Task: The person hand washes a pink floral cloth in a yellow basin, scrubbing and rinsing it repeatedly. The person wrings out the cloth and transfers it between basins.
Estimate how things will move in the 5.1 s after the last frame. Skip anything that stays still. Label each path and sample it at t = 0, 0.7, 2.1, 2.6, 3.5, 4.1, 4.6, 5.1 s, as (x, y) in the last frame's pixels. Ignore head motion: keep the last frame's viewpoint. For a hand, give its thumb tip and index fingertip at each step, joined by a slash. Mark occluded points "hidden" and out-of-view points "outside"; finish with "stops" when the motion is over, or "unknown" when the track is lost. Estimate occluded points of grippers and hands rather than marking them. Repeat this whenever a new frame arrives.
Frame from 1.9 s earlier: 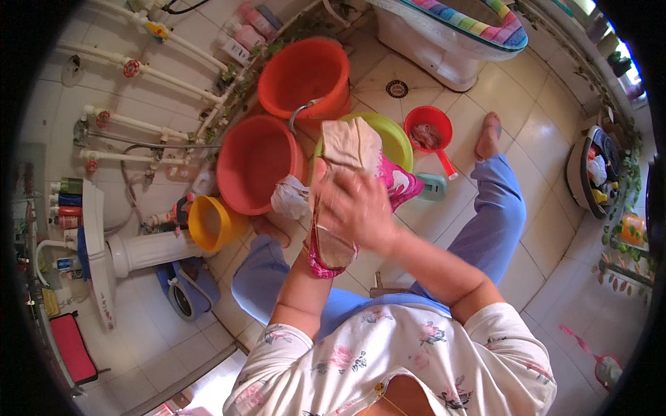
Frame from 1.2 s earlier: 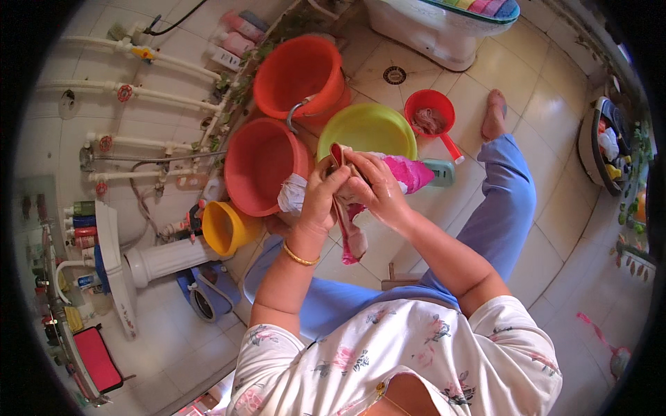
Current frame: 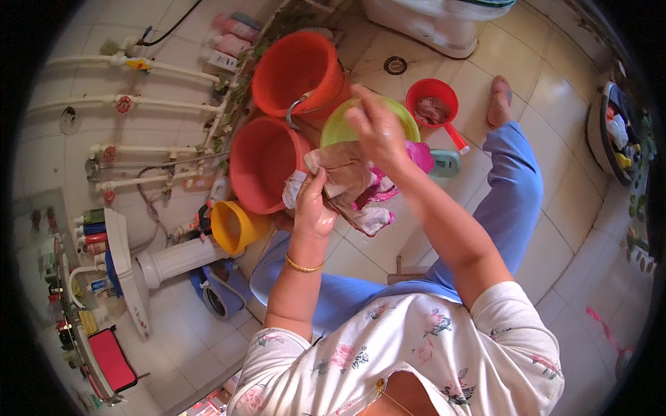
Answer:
pink and beige patterned cloth: (359, 182) (353, 165) (307, 172) (320, 186) (321, 176) (326, 150) (317, 182) (311, 163)
brown bar of soap: hidden hidden (311, 94) hidden hidden (317, 168) (344, 144) (372, 121)
left hand: (322, 167)/(331, 153) (294, 164)/(308, 145) (234, 230)/(246, 200) (297, 163)/(315, 134) (307, 157)/(325, 131) (311, 160)/(328, 137) (305, 170)/(321, 148) (321, 166)/(325, 141)
right hand: (335, 125)/(342, 99) (361, 161)/(364, 141) (321, 114)/(297, 93) (301, 198)/(289, 172) (317, 167)/(316, 138) (320, 197)/(302, 169) (352, 167)/(346, 134) (377, 137)/(367, 93)

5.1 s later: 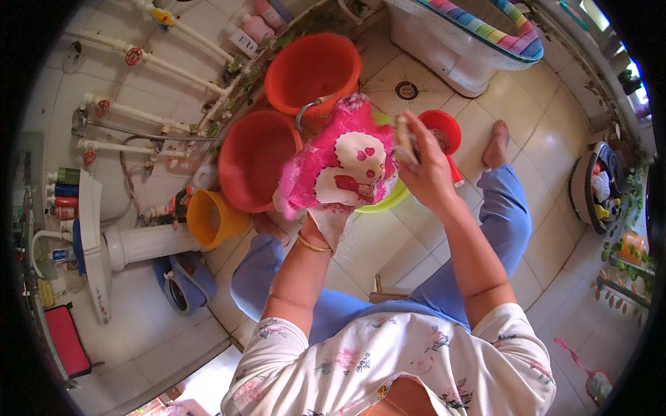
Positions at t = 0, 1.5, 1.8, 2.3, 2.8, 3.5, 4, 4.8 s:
pink and beige patterned cloth: (338, 168) (324, 176) (324, 182) (343, 188) (344, 180) (336, 162) (311, 173) (338, 160)
brown bar of soap: (404, 141) (359, 158) (360, 153) (403, 157) (374, 161) (386, 149) (427, 126) (367, 154)
left hand: (351, 174)/(357, 150) (312, 166)/(335, 146) (322, 171)/(342, 151) (361, 180)/(357, 155) (337, 190)/(362, 150) (289, 159)/(326, 130) (262, 172)/(293, 141) (300, 152)/(336, 130)
right hand: (403, 158)/(407, 114) (368, 177)/(351, 135) (372, 161)/(360, 119) (406, 176)/(401, 133) (399, 165)/(376, 130) (383, 166)/(370, 127) (411, 144)/(424, 103) (380, 155)/(370, 125)

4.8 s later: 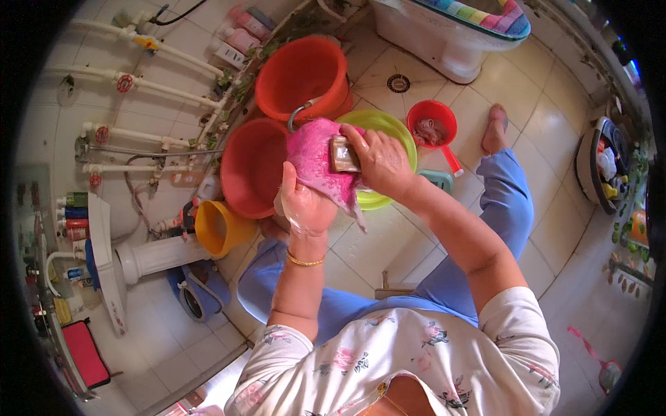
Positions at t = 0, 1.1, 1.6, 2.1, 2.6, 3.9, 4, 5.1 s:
pink and beige patterned cloth: (319, 163) (311, 164) (342, 174) (335, 181) (337, 181) (346, 189) (336, 189) (336, 184)
brown bar of soap: (346, 154) (320, 108) (341, 131) (347, 157) (406, 167) (429, 192) stops
left hand: (282, 160)/(316, 134) (356, 200)/(333, 169) (307, 173)/(338, 154) (294, 167)/(330, 145) (270, 190)/(305, 166) (341, 153)/(350, 160) (337, 156)/(345, 161) (292, 150)/(309, 147)
right hand: (365, 153)/(351, 124) (313, 143)/(307, 122) (353, 147)/(345, 122) (360, 171)/(357, 132) (402, 186)/(412, 167) (332, 162)/(342, 161) (327, 173)/(337, 169) (339, 169)/(330, 150)

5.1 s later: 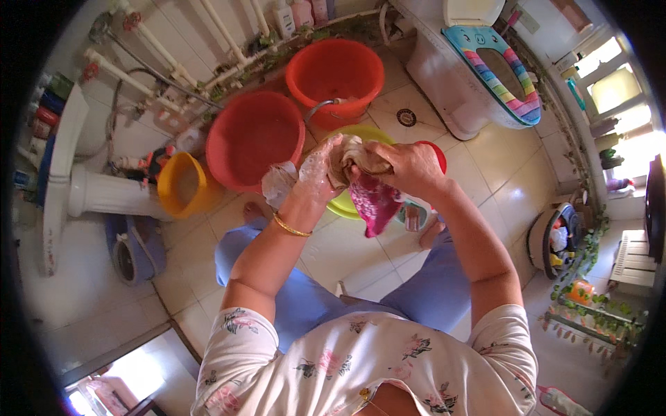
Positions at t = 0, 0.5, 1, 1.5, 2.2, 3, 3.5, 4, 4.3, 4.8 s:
pink and beige patterned cloth: (366, 182) (382, 164) (369, 168) (364, 150) (381, 157) (375, 157) (363, 153) (371, 175) (373, 166) (402, 166)
left hand: (335, 134)/(353, 140) (363, 152)/(362, 121) (353, 130)/(366, 138) (357, 130)/(374, 132) (357, 116)/(371, 124) (357, 124)/(374, 131) (345, 116)/(349, 113) (354, 127)/(373, 129) (381, 141)/(381, 134) (363, 145)/(367, 149)
right hand: (376, 170)/(373, 151) (400, 120)/(389, 119) (356, 135)/(367, 144) (346, 145)/(360, 146) (391, 104)/(387, 112) (349, 154)/(355, 157) (362, 134)/(368, 133) (360, 127)/(367, 134) (365, 118)/(365, 131) (344, 150)/(354, 147)

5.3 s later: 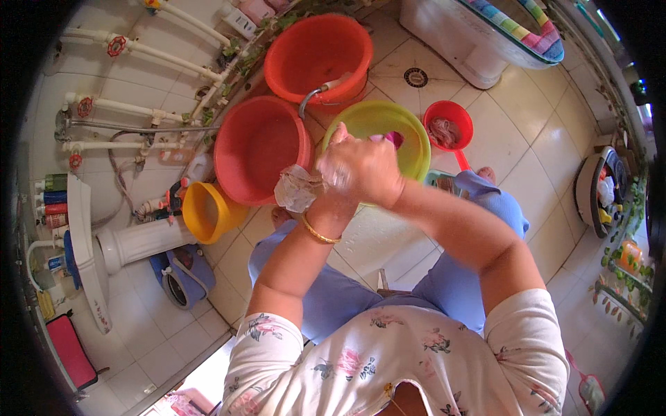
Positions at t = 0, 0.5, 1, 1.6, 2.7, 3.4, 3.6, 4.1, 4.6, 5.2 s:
pink and beige patterned cloth: (387, 141) (362, 170) (332, 184) (350, 176) (357, 167) (361, 169) (356, 173) (299, 196) (350, 175) (349, 166)
left hand: (340, 125)/(363, 124) (338, 125)/(349, 128) (310, 135)/(321, 153) (331, 128)/(341, 134) (316, 129)/(328, 149) (321, 133)/(332, 132) (323, 139)/(333, 134) (305, 130)/(320, 140) (317, 117)/(334, 130) (333, 130)/(350, 130)
right hand: (326, 159)/(337, 160) (360, 130)/(355, 116) (311, 184)/(323, 182) (343, 160)/(348, 130) (362, 134)/(366, 136) (368, 110)/(366, 113) (360, 115)/(359, 118) (296, 166)/(315, 165) (331, 149)/(348, 144) (354, 150)/(351, 135)

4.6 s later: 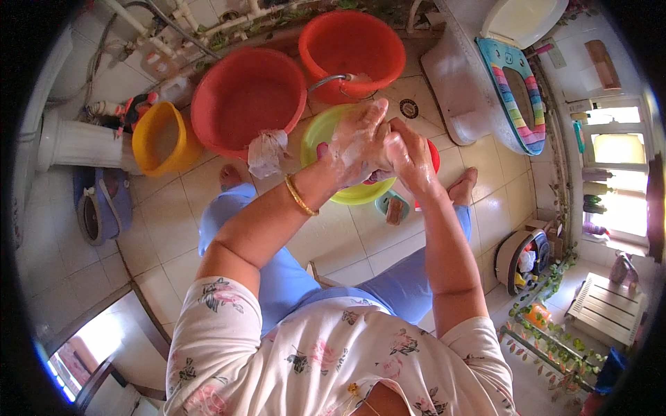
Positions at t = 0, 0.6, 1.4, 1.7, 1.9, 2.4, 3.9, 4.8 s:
pink and beige patterned cloth: (379, 163) (370, 155) (370, 184) (378, 178) (376, 173) (366, 191) (383, 169) (372, 184)
left hand: (384, 103)/(383, 120) (369, 118)/(381, 127) (379, 114)/(386, 130) (389, 128)/(400, 139) (373, 128)/(385, 134) (375, 118)/(379, 129) (367, 118)/(383, 130) (371, 130)/(380, 145)
right hand: (379, 134)/(383, 137) (386, 144)/(392, 132) (377, 131)/(384, 130) (419, 113)/(408, 122) (398, 137)/(399, 141) (368, 135)/(374, 145) (398, 122)/(388, 128) (372, 138)/(380, 144)

